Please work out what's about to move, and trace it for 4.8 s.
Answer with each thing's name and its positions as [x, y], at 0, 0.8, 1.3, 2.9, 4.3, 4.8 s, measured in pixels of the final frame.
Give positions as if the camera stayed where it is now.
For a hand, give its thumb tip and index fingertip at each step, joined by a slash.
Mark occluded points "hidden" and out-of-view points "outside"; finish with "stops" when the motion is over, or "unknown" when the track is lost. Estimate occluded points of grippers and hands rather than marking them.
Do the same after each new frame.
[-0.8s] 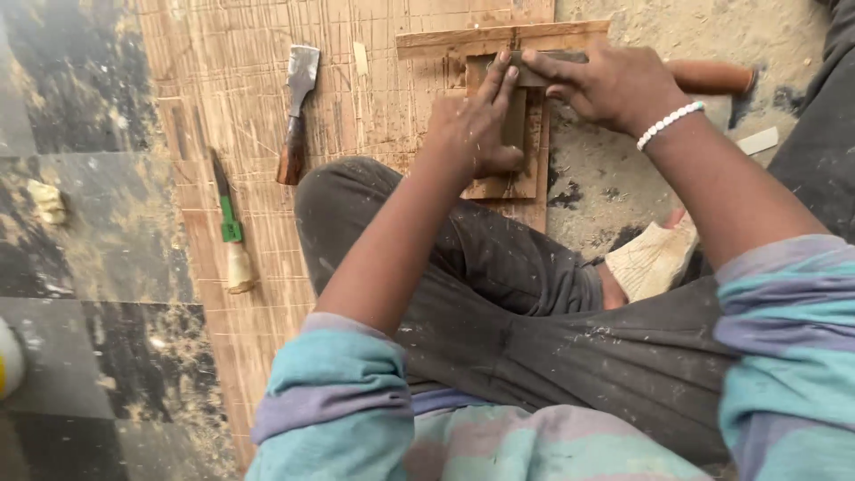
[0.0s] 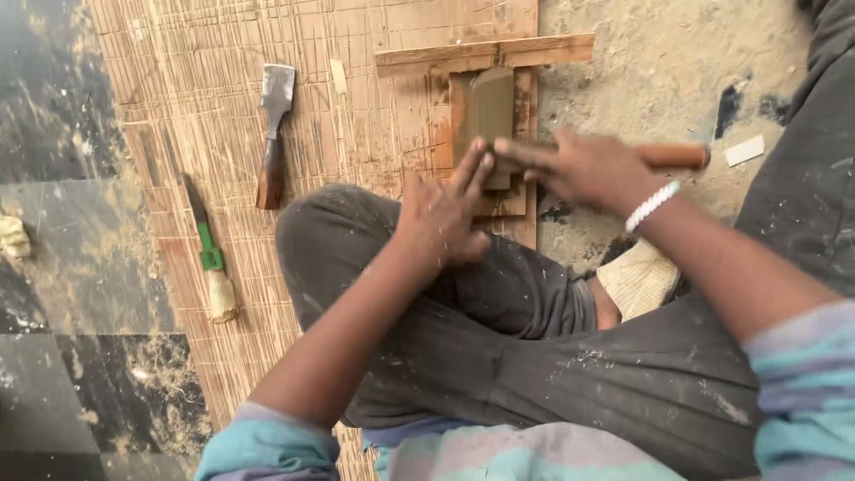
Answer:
long chisel with orange-brown wooden handle: [648, 155] [657, 102] [663, 134] [659, 43] hidden [706, 126]
left hand: [478, 232]/[483, 143] [492, 183]/[485, 96] [503, 193]/[496, 112] [525, 147]/[494, 56] [579, 199]/[561, 151] [579, 237]/[524, 143]
right hand: [536, 168]/[496, 138] [531, 123]/[496, 89] [540, 152]/[506, 107] [515, 88]/[509, 38] unknown

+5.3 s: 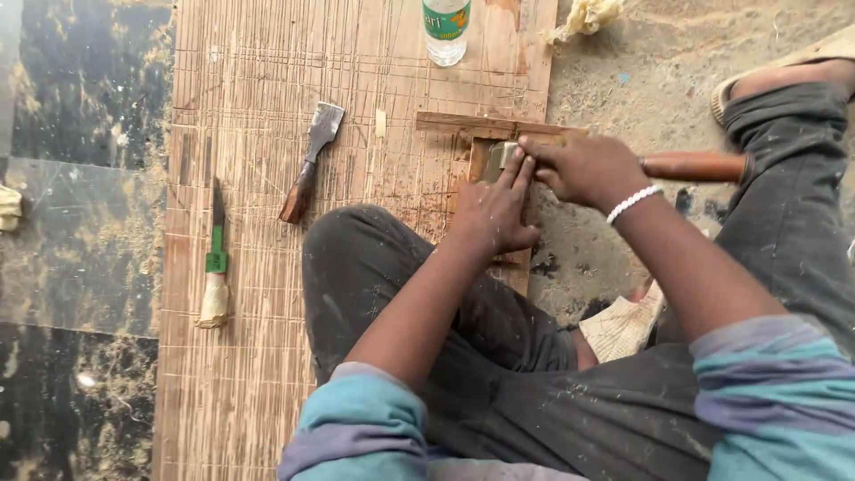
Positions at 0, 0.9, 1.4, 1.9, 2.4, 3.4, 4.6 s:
long chisel with orange-brown wooden handle: [657, 166] [637, 269] [643, 246] [646, 214] [657, 166] [645, 207] [636, 217]
left hand: [531, 242]/[526, 159] [513, 314]/[510, 231] [516, 292]/[508, 217] [521, 250]/[510, 178] [521, 235]/[517, 155] [513, 255]/[510, 175] [520, 245]/[513, 163]
right hand: [535, 183]/[524, 151] [524, 256]/[515, 221] [522, 246]/[513, 210] [521, 203]/[517, 166] [534, 185]/[524, 150] [526, 203]/[520, 168] [525, 197]/[525, 172]

